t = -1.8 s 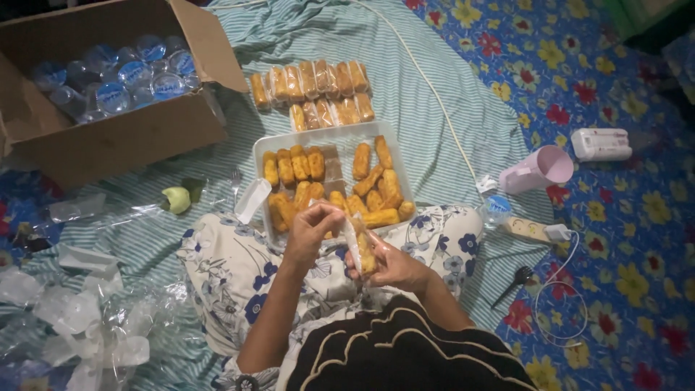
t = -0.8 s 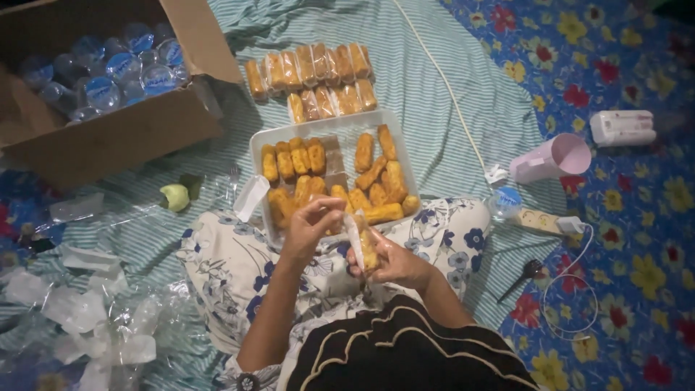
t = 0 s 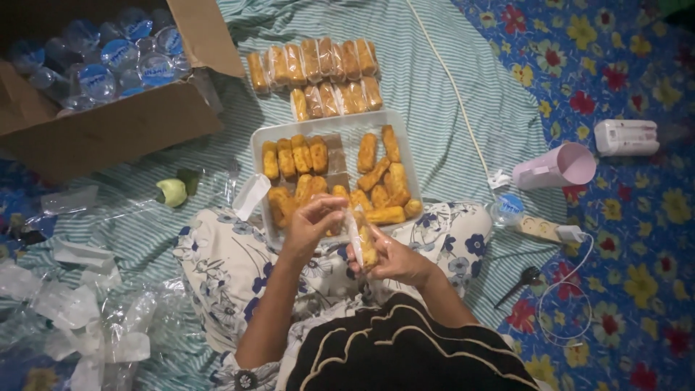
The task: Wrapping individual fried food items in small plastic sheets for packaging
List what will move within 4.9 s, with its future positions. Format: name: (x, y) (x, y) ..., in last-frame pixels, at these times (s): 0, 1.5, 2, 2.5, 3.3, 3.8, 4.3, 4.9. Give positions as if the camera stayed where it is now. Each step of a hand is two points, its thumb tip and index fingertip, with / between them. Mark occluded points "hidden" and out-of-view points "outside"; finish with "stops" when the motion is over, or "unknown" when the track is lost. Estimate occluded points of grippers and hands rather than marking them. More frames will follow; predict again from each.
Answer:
fried snack in clear plastic wrapper: (364, 239) (360, 267) (357, 268) (358, 268) (356, 276) (359, 273) (359, 268) (358, 256)
left hand: (345, 215)/(344, 200) (346, 232)/(351, 220) (331, 214)/(338, 212) (341, 231)/(348, 222) (342, 245)/(352, 225) (344, 225)/(349, 225) (348, 233)/(348, 226) (338, 222)/(346, 221)
right hand: (366, 280)/(351, 219) (366, 310)/(343, 247) (366, 310)/(337, 249) (370, 310)/(339, 249) (373, 314)/(334, 262) (373, 309)/(338, 253) (372, 305)/(337, 247) (375, 295)/(340, 231)

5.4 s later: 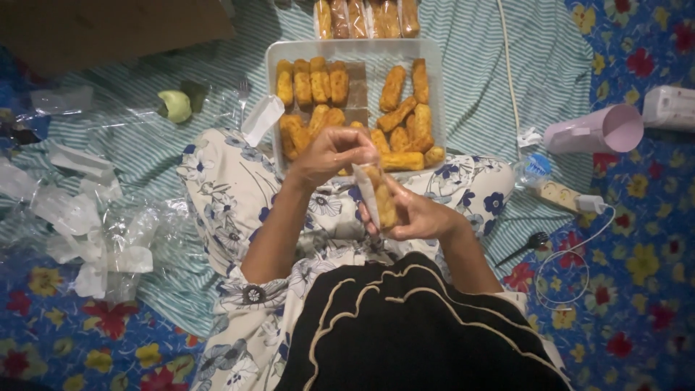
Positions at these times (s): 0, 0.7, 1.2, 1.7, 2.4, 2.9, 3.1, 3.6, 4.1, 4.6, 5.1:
fried snack in clear plastic wrapper: (377, 197) (416, 134) (415, 141) (418, 140) (408, 136) (396, 148) (398, 150) (394, 166) (404, 158) (404, 149) (407, 139)
left hand: (377, 156)/(378, 152) (393, 183)/(391, 165) (397, 186)/(393, 178) (391, 161)/(388, 166) (385, 151)/(380, 162) (378, 146)/(371, 151) (376, 135)/(375, 130) (379, 144)/(380, 135) (387, 170)/(381, 138) (393, 184)/(384, 132) (399, 171)/(392, 123)
right hand: (384, 238)/(360, 167) (383, 165)/(419, 122) (428, 134)/(399, 137) (418, 144)/(407, 137) (401, 150)/(401, 128) (390, 167)/(393, 143) (386, 171)/(390, 144) (381, 187)/(385, 156) (385, 175)/(401, 140) (393, 162)/(405, 135) (398, 146)/(406, 129)

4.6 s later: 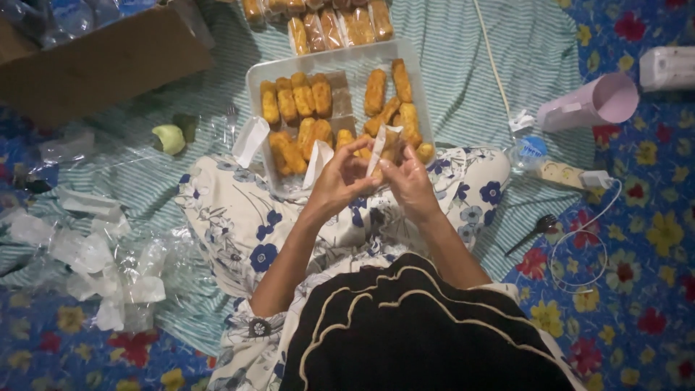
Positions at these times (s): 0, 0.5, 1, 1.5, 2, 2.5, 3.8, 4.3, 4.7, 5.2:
fried snack in clear plastic wrapper: (384, 151) (384, 146) (377, 164) (300, 93) (294, 36) outside outside stops
left hand: (381, 186)/(366, 136) (385, 173)/(372, 127) (372, 187)/(369, 157) (302, 113)/(291, 93) (296, 44)/(283, 40) outside (301, 2)/outside (327, 56)/(318, 57) (333, 138)/(329, 136) (329, 146)/(328, 126)
right hand: (378, 165)/(388, 136) (381, 149)/(388, 131) (417, 131)/(424, 112) (472, 153)/(493, 141) (464, 149)/(487, 135) (464, 146)/(482, 133) (465, 145)/(480, 134) (462, 146)/(482, 133) (466, 141)/(485, 128) (437, 133)/(433, 124)

